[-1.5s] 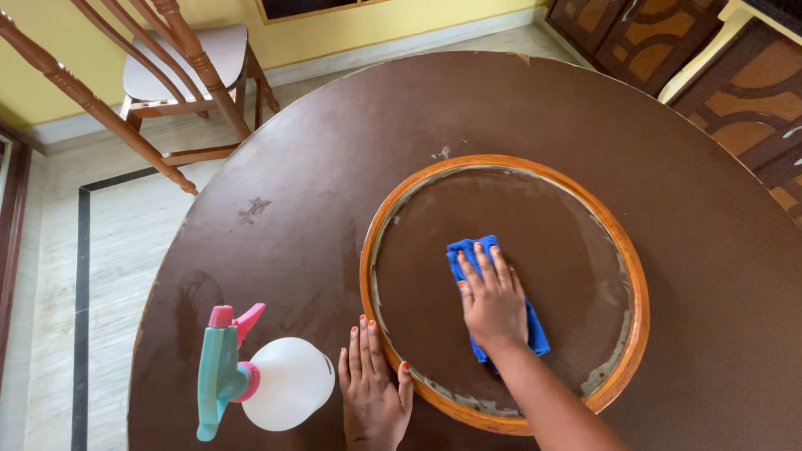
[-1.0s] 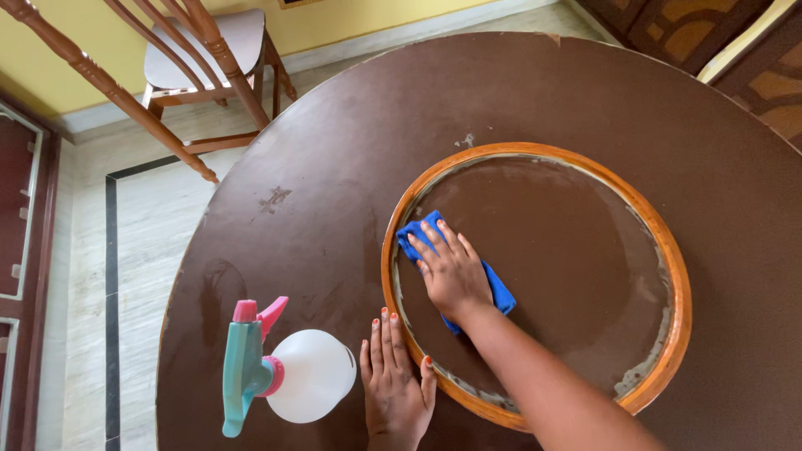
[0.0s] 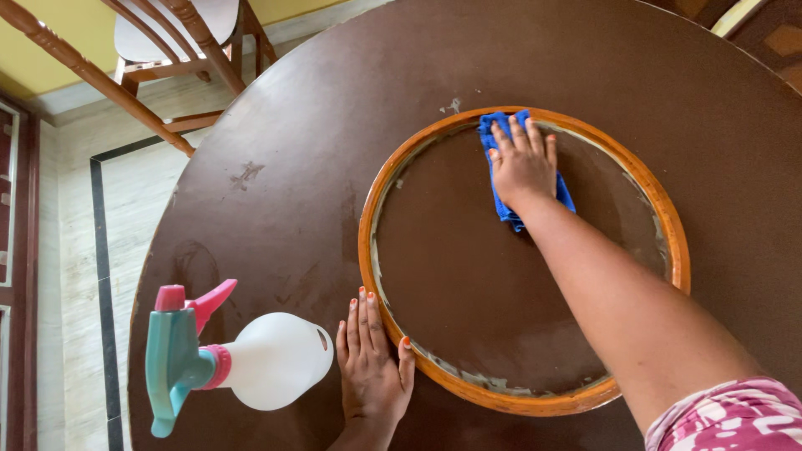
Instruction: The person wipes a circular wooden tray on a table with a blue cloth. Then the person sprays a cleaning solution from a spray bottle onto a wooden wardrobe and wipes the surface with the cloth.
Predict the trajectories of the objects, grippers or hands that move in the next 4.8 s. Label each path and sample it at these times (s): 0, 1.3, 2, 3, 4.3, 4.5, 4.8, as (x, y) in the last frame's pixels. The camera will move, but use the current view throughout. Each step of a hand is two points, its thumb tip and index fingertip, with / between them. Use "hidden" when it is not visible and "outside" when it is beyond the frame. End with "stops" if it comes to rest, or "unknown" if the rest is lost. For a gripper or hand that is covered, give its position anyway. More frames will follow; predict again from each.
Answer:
blue cleaning cloth: (524, 172) (630, 272) (599, 361) (509, 379) (651, 329) (642, 293) (626, 247)
left hand: (403, 337)/(365, 296) (397, 327)/(361, 288) (397, 325)/(362, 284) (399, 326)/(364, 286) (406, 323)/(371, 284) stops
right hand: (492, 150)/(495, 122) (608, 248)/(610, 221) (581, 335)/(570, 306) (489, 376)/(446, 357) (644, 311)/(612, 276) (637, 270)/(614, 245) (612, 224)/(600, 200)

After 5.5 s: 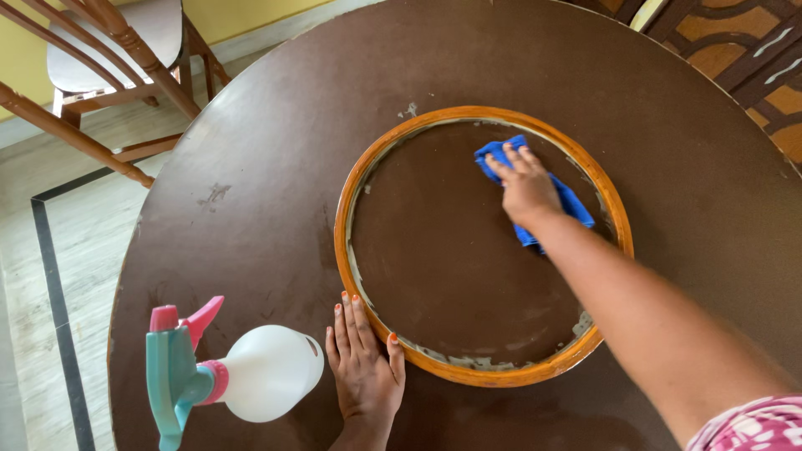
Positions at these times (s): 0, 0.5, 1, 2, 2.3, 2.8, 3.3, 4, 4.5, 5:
blue cleaning cloth: (534, 194) (480, 229) (445, 293) (503, 407) outside outside outside outside outside (783, 268)
white spray bottle with teal and pink trigger: (244, 377) (244, 377) (244, 377) (244, 377) (244, 377) (244, 377) (244, 377) (257, 439) outside outside
left hand: (389, 334)/(350, 301) (384, 334)/(346, 298) (386, 331)/(346, 297) (392, 328)/(352, 301) (417, 368)/(382, 325) (345, 424)/(348, 408) (315, 362)/(258, 317) (282, 370)/(260, 346) (256, 443)/(210, 412) outside
right hand: (507, 179)/(487, 156) (458, 223)/(427, 203) (423, 290)/(388, 272) (497, 388)/(460, 357) (542, 422)/(520, 386) (641, 446)/(630, 405) outside/(702, 425) outside/(728, 414) outside outside

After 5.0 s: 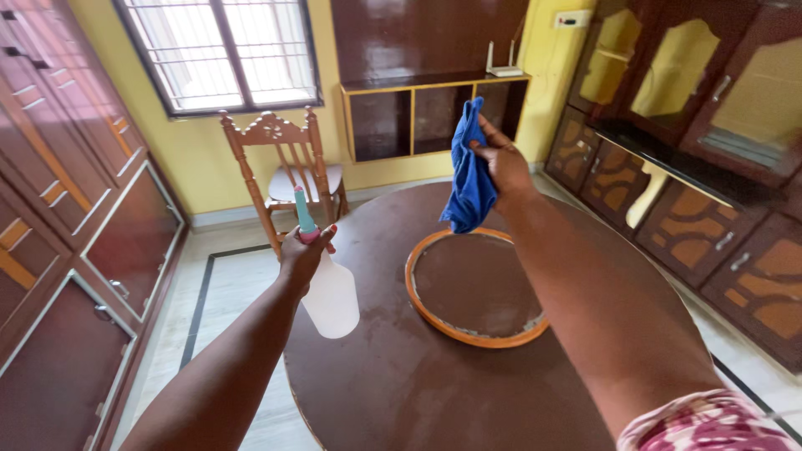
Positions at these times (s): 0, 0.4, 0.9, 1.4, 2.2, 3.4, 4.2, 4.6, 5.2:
blue cleaning cloth: (470, 170) (490, 165) (429, 130) (294, 85) outside outside outside outside outside
white spray bottle with teal and pink trigger: (325, 278) (274, 291) (89, 337) outside outside outside outside hidden hidden
left hand: (334, 228)/(326, 238) (285, 223)/(281, 237) (112, 214)/(111, 236) outside outside unknown
right hand: (471, 145)/(473, 115) (485, 140)/(483, 112) (413, 96)/(405, 65) (264, 42)/(251, 0) outside outside outside outside outside

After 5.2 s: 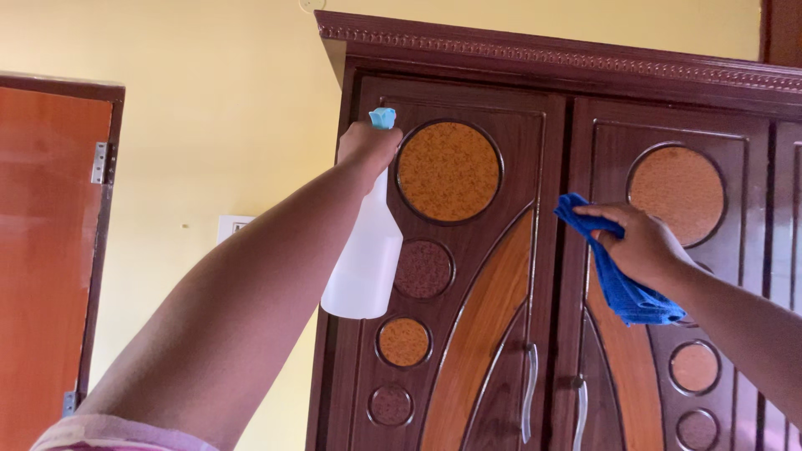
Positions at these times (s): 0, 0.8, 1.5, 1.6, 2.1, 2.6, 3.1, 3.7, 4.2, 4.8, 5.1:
blue cleaning cloth: (617, 268) (588, 221) (617, 215) (616, 213) (616, 216) (608, 211) (575, 183) (505, 174) (518, 140) (422, 112) (448, 116)
white spray bottle with teal and pink trigger: (366, 233) (361, 214) (368, 187) (375, 184) (434, 191) (387, 204) (335, 240) stops
left hand: (392, 141)/(388, 152) (390, 108)/(387, 124) (400, 75)/(392, 103) (410, 72)/(401, 99) (472, 81)/(464, 106) (424, 111)/(414, 122) (358, 160)/(372, 136) (364, 148)/(377, 151) (362, 151)/(377, 148) (360, 157)/(376, 143) (359, 157)/(375, 145)
right hand: (592, 234)/(577, 207) (579, 201)/(568, 177) (606, 208)/(591, 186) (603, 211)/(588, 186) (597, 214)/(582, 191) (587, 207)/(572, 186) (571, 175)/(559, 147) (493, 159)/(486, 131) (503, 123)/(496, 95) (405, 96)/(399, 74) (429, 97)/(418, 77)

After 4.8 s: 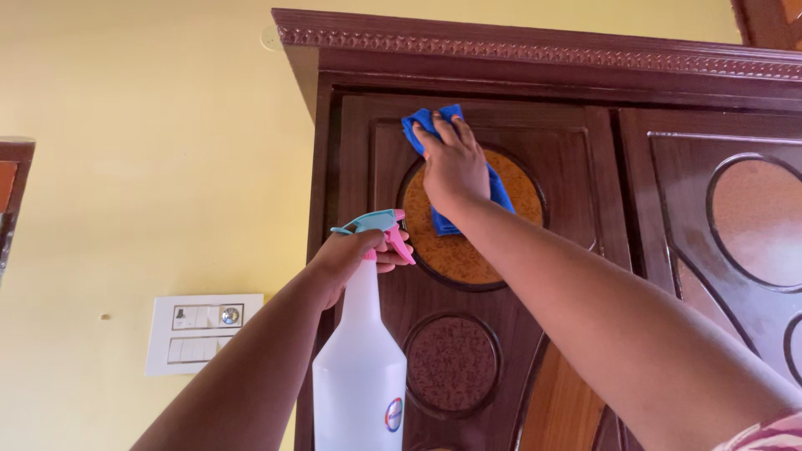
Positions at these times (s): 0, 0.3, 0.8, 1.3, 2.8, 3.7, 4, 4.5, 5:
blue cleaning cloth: (455, 170) (490, 174) (591, 186) (594, 172) (383, 149) (495, 168) (542, 177) (550, 176) (608, 186)
white spray bottle with teal and pink trigger: (360, 358) (361, 355) (357, 353) (345, 344) (357, 342) (357, 346) (352, 350) (358, 373) (358, 371)
left hand: (382, 239)/(399, 216) (381, 239)/(397, 218) (387, 245)/(401, 219) (372, 245)/(389, 239) (373, 244)/(392, 222) (377, 246)/(394, 231) (373, 252)/(388, 225) (377, 275)/(394, 253) (377, 276)/(395, 262)
right hand: (433, 153)/(423, 126) (464, 153)/(448, 128) (567, 169)/(560, 137) (570, 150)/(573, 116) (348, 145)/(333, 111) (462, 159)/(445, 131) (509, 164)/(496, 134) (521, 162)/(505, 134) (580, 168)/(576, 139)

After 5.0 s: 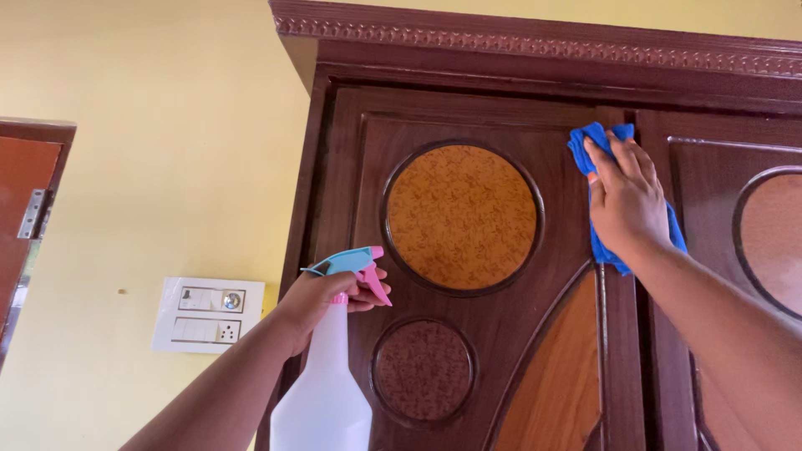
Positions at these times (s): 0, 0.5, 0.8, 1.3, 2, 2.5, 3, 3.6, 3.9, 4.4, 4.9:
blue cleaning cloth: (623, 198) (536, 187) (469, 177) (400, 171) (406, 215) (413, 200) (371, 215) (478, 187) (418, 214) (478, 194) (451, 204)
white spray bottle with teal and pink trigger: (323, 393) (325, 397) (329, 390) (331, 386) (339, 399) (330, 408) (327, 418) stops
left hand: (351, 288)/(376, 272) (355, 290)/(378, 259) (352, 293)/(379, 260) (355, 290)/(382, 261) (360, 290)/(380, 265) (348, 317)/(373, 288) (350, 316)/(374, 284) (349, 318)/(377, 290) (349, 320)/(379, 287) (351, 318)/(379, 288) (352, 313)/(375, 291)
right hand: (591, 176)/(588, 143) (494, 171)/(489, 139) (426, 166)/(418, 133) (360, 159)/(349, 127) (367, 211)/(347, 180) (375, 186)/(364, 155) (329, 212)/(311, 185) (445, 165)/(430, 144) (375, 199)/(373, 177) (438, 166)/(435, 160) (407, 181)/(405, 167)

